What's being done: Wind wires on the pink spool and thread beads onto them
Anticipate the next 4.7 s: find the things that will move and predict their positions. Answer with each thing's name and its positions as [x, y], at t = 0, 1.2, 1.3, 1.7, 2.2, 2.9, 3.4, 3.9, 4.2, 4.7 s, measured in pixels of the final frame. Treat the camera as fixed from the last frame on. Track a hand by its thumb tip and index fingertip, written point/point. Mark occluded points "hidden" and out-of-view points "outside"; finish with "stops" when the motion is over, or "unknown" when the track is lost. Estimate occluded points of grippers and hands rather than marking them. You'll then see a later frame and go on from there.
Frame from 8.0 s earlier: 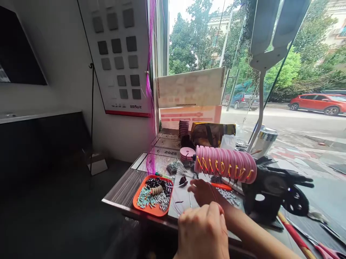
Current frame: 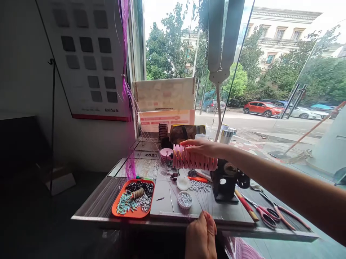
left hand: [210, 216]/[216, 233] [211, 214]/[214, 231] [210, 212]/[213, 230] [211, 212]/[213, 229] [209, 209]/[214, 228] [213, 211]/[215, 230] [212, 210]/[214, 229] [214, 210]/[215, 230] [216, 211]/[216, 229] [217, 210]/[218, 228]
right hand: [186, 149]/[179, 146] [189, 150]/[183, 147] [188, 150]/[185, 145] [197, 150]/[189, 147] [197, 148]/[190, 146] [195, 147]/[190, 146] [199, 150]/[190, 146] [196, 149]/[190, 146] [196, 150]/[190, 146] [202, 151]/[191, 146]

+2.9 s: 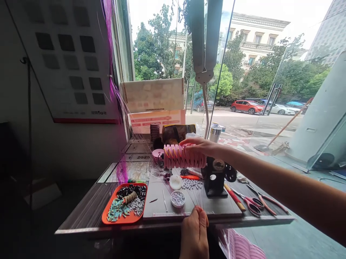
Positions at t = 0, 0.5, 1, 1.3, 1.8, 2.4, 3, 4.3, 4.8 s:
bunch of thin purple wires: [196, 199] [196, 199] [196, 198] [197, 199] [198, 198] [196, 200] [200, 198] [200, 193] [199, 194]
left hand: [203, 209]/[207, 228] [202, 209]/[205, 227] [204, 209]/[206, 228] [206, 209]/[208, 227] [207, 208]/[209, 226] [207, 208]/[208, 225] [209, 207]/[210, 225] [224, 203]/[221, 219] [224, 212]/[222, 227]
right hand: [185, 148]/[180, 147] [188, 150]/[180, 147] [186, 149]/[180, 147] [185, 151]/[180, 147] [191, 151]/[181, 147] [189, 149]/[183, 147] [193, 149]/[184, 146] [196, 144]/[191, 145] [198, 144]/[190, 145]

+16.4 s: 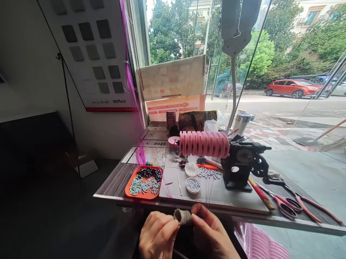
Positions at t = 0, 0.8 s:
left hand: [173, 228]/[179, 227] [187, 223]/[189, 222]
right hand: [194, 214]/[194, 217] [194, 216]/[188, 213]

